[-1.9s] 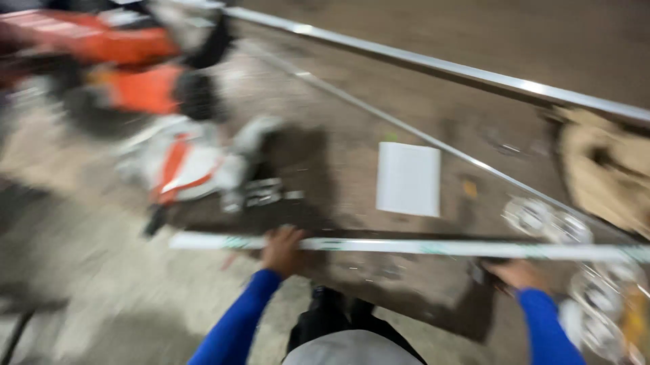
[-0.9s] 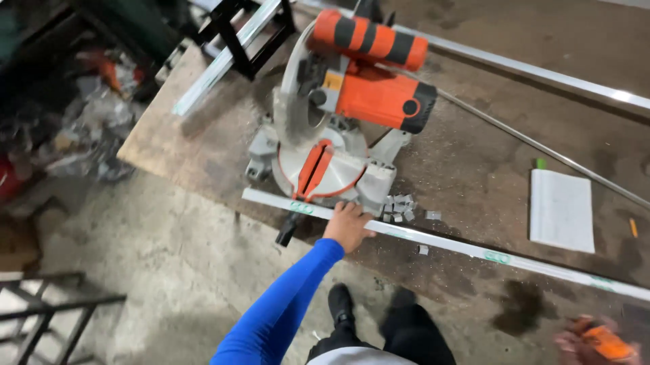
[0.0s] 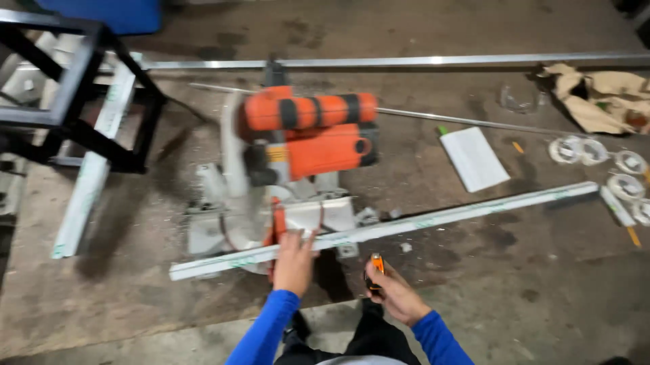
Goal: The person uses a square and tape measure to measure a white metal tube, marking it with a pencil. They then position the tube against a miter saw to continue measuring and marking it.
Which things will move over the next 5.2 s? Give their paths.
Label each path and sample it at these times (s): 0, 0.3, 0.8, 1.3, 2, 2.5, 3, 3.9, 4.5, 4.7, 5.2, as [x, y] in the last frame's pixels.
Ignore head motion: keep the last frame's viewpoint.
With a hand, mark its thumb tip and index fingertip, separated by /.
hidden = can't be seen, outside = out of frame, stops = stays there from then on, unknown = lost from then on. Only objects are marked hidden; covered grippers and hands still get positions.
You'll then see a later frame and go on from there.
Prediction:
orange and black tape measure: [376, 269] [322, 273] [264, 296] [352, 227] [350, 224] [351, 226] [352, 227] [380, 227] stops
left hand: [312, 253]/[314, 232] [294, 276]/[293, 266] [259, 295]/[255, 294] [166, 262]/[167, 263] [157, 259]/[167, 246] [158, 260]/[168, 248] [160, 261]/[169, 249] [169, 262]/[172, 255] [168, 263]/[172, 254] stops
right hand: [373, 263]/[365, 269] [308, 286]/[321, 260] [243, 311]/[258, 290] [352, 230]/[361, 222] [349, 227]/[358, 219] [349, 227]/[359, 217] [349, 228]/[359, 218] [373, 225]/[391, 219] stops

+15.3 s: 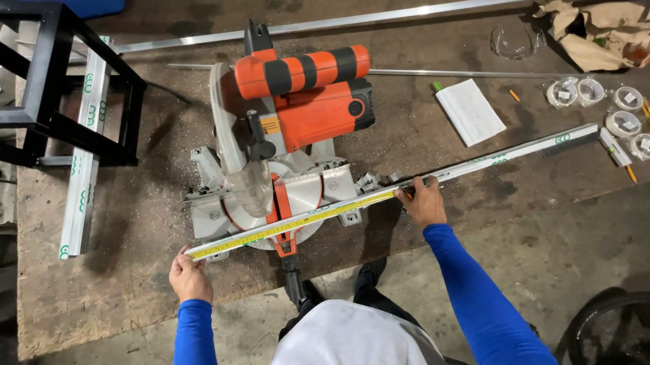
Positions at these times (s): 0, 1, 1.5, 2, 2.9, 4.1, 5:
orange and black tape measure: [407, 191] [405, 191] [404, 192] [406, 192] [427, 188] [456, 175] [442, 185]
left hand: [181, 255]/[187, 246] [184, 254]/[185, 247] [184, 257]/[184, 248] [183, 255]/[184, 248] [412, 228]/[399, 204] [436, 218]/[424, 181] [436, 226]/[425, 186]
right hand: [396, 192]/[413, 184] [396, 194]/[414, 187] [393, 195]/[411, 189] [395, 194]/[414, 188] [416, 190]/[433, 182] [442, 180]/[460, 169] [432, 187]/[447, 175]

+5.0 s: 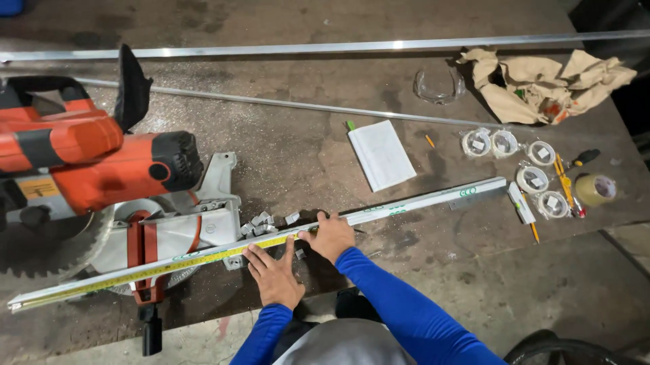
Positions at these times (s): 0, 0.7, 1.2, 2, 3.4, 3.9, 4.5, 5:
left hand: [298, 280]/[288, 235] [170, 280]/[166, 278] outside outside outside outside stops

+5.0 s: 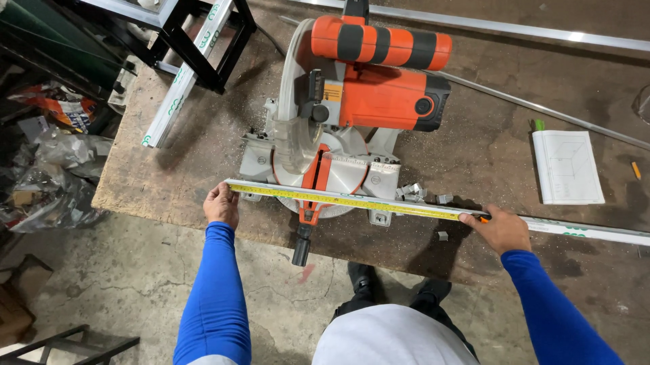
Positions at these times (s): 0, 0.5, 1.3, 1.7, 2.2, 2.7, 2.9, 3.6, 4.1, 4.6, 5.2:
orange and black tape measure: [481, 217] [482, 218] [482, 217] [484, 217] [483, 216] [493, 216] [491, 218] [487, 223] [493, 225] [496, 224] [478, 234]
left hand: [221, 183]/[223, 183] [222, 181]/[223, 182] [222, 181]/[221, 179] [221, 182]/[223, 180] [218, 186]/[222, 184] [423, 248]/[420, 248] [454, 235]/[455, 240] [468, 221]/[465, 218] [467, 219]/[466, 215] [471, 217]/[469, 214] [455, 222]/[450, 219]
right hand: [461, 219]/[487, 218] [461, 220]/[487, 220] [462, 219]/[488, 221] [463, 218]/[489, 219] [464, 217]/[490, 215] [473, 215]/[498, 214] [472, 218]/[498, 215] [484, 221]/[500, 218] [489, 220]/[503, 219] [502, 215]/[508, 219] [601, 228]/[613, 216]

